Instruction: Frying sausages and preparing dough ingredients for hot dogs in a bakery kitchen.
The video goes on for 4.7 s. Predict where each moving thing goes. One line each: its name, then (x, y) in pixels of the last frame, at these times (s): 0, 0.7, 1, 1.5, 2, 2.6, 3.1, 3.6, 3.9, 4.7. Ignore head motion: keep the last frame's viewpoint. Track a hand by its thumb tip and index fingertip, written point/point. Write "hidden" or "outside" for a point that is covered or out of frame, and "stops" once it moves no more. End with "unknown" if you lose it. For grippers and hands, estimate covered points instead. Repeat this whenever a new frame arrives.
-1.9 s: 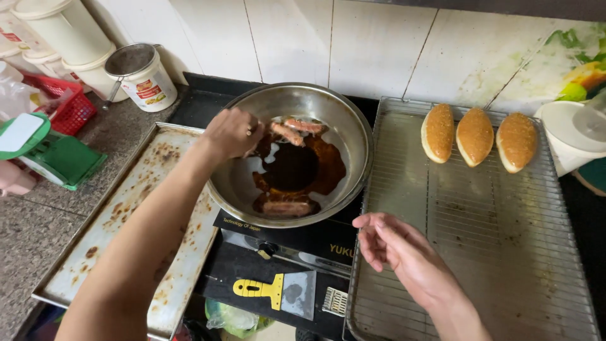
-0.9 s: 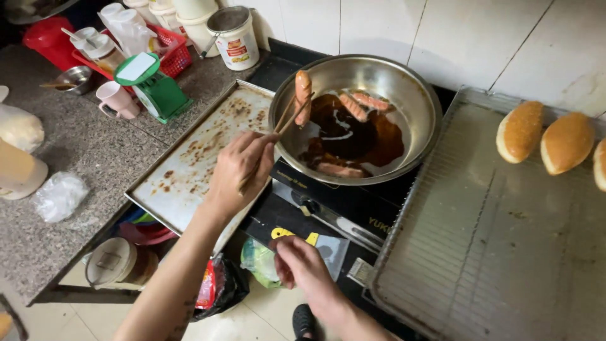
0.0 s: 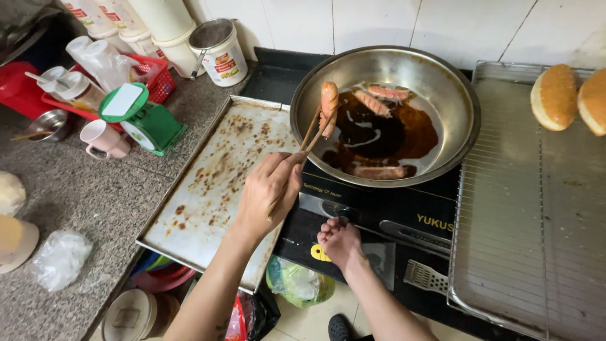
wooden chopsticks: (303, 154) (323, 149) (327, 144) (331, 151) (331, 154) (331, 152) (541, 154) outside outside (542, 82)
scored fried sausage: (328, 109) (330, 110) (334, 111) (329, 120) (328, 121) (328, 120) (532, 124) outside stops
left hand: (301, 165)/(306, 157) (320, 164)/(323, 154) (321, 154)/(325, 146) (328, 163)/(331, 156) (333, 164)/(329, 165) (328, 162)/(331, 157) (546, 147)/(546, 153) outside outside (554, 73)/(531, 81)
right hand: (349, 222)/(339, 219) (552, 187)/(534, 198) (604, 169)/(587, 179) (603, 159)/(585, 171) (599, 160)/(582, 169) (604, 159)/(586, 161) outside outside outside outside

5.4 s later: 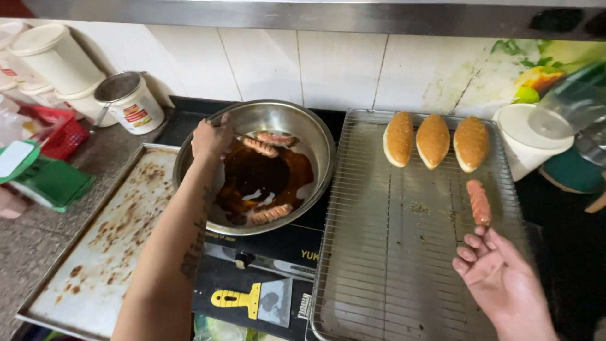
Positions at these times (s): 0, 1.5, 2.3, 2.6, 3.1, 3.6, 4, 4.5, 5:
wooden chopsticks: (225, 128) (183, 177) (179, 185) (177, 185) (177, 186) (177, 194) (180, 198) stops
scored fried sausage: (259, 147) (204, 138) (198, 145) (198, 147) (196, 150) (192, 162) (198, 169) stops
left hand: (226, 116)/(227, 136) (181, 188)/(184, 181) (173, 194)/(177, 185) (173, 197)/(178, 186) (174, 197)/(177, 187) (179, 200)/(177, 203) (180, 205)/(178, 214) (178, 211)/(183, 206) (176, 211)/(180, 206)
right hand: (491, 235)/(482, 233) (437, 210)/(429, 210) (441, 210)/(435, 213) (440, 210)/(435, 213) (439, 210)/(434, 213) (438, 211)/(432, 212) (434, 213)/(427, 214) (429, 214)/(423, 216) (436, 219)/(428, 220)

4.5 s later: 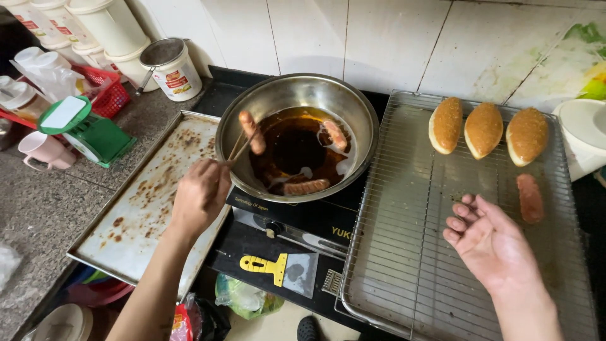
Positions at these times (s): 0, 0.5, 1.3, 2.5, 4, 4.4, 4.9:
wooden chopsticks: (229, 162) (229, 160) (223, 163) (496, 170) (341, 98) (325, 108) (239, 143)
scored fried sausage: (252, 132) (249, 132) (234, 136) (501, 193) stops
scored fried sausage: (335, 134) (335, 134) (335, 134) (335, 134) (331, 142) (333, 129) (266, 113)
left hand: (227, 170)/(231, 166) (226, 170)/(229, 166) (225, 169)/(225, 168) (496, 156)/(493, 171) (343, 107)/(334, 118) (321, 109)/(319, 117) (234, 147)/(240, 142)
right hand: (478, 201)/(471, 202) (485, 206)/(476, 207) (489, 208)/(480, 208) outside (595, 265)/(584, 263) (571, 253)/(562, 252) (501, 216)/(492, 216)

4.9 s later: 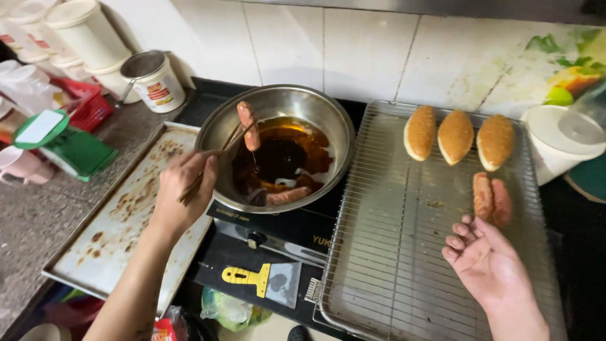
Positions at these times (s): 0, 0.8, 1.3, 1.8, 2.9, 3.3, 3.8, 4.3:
wooden chopsticks: (219, 157) (190, 175) (189, 176) (193, 183) (195, 179) (193, 185) stops
scored fried sausage: (248, 126) (219, 142) (218, 143) (222, 149) (226, 147) (213, 153) (225, 143) (215, 151)
left hand: (213, 162)/(220, 156) (185, 183)/(191, 179) (183, 182)/(191, 177) (190, 186)/(197, 182) (190, 187)/(197, 179) (192, 190)/(196, 186) (189, 188)/(196, 181) (194, 192)/(197, 187)
right hand: (477, 222)/(469, 221) (455, 214)/(449, 216) (456, 215)/(450, 216) (454, 214)/(448, 215) stops

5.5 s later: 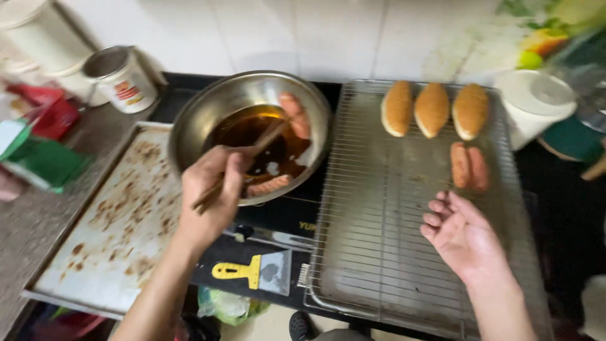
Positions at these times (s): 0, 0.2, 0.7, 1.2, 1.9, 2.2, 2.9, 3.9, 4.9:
wooden chopsticks: (244, 164) (355, 155) (422, 149) (417, 155) (236, 149) (245, 154) (250, 147) (159, 142) (155, 155)
scored fried sausage: (294, 116) (400, 144) (443, 166) (446, 168) (441, 167) stops
scored fried sausage: (269, 186) (269, 186) (269, 186) (269, 186) (269, 186) (269, 186) (260, 170) (192, 110) (185, 122)
left hand: (240, 158)/(252, 155) (352, 141)/(359, 163) (421, 135)/(424, 150) (414, 144)/(421, 155) (241, 152)/(250, 153) (254, 154)/(250, 165) (252, 141)/(247, 153) (153, 144)/(162, 140) (150, 158)/(158, 156)
right hand: (452, 196)/(444, 198) (479, 209)/(464, 207) (543, 246)/(533, 243) (521, 227)/(513, 227) (464, 204)/(457, 204) (451, 199)/(443, 199) (455, 198)/(448, 198) (436, 189)/(431, 191) (438, 192)/(433, 194)

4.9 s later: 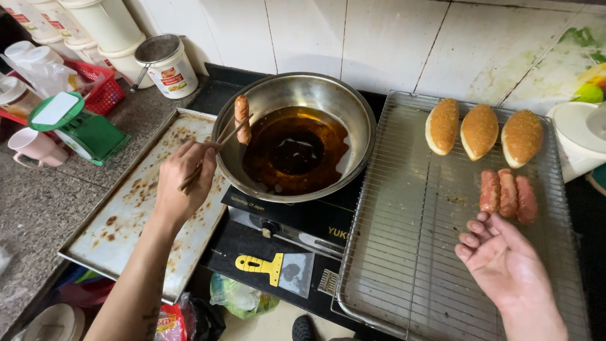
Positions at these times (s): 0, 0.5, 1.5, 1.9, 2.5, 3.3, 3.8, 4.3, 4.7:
wooden chopsticks: (216, 149) (216, 149) (217, 158) (218, 162) stops
scored fried sausage: (242, 119) (243, 119) (243, 132) (235, 138) (235, 133) (243, 132) (247, 134) (240, 135) (246, 131)
left hand: (212, 151)/(217, 150) (211, 151)/(216, 148) (213, 162)/(217, 161) (216, 168)/(220, 165) (214, 166)/(218, 166) (211, 166)/(215, 164) (215, 166)/(215, 168) (211, 166)/(216, 167) (208, 168)/(215, 167)

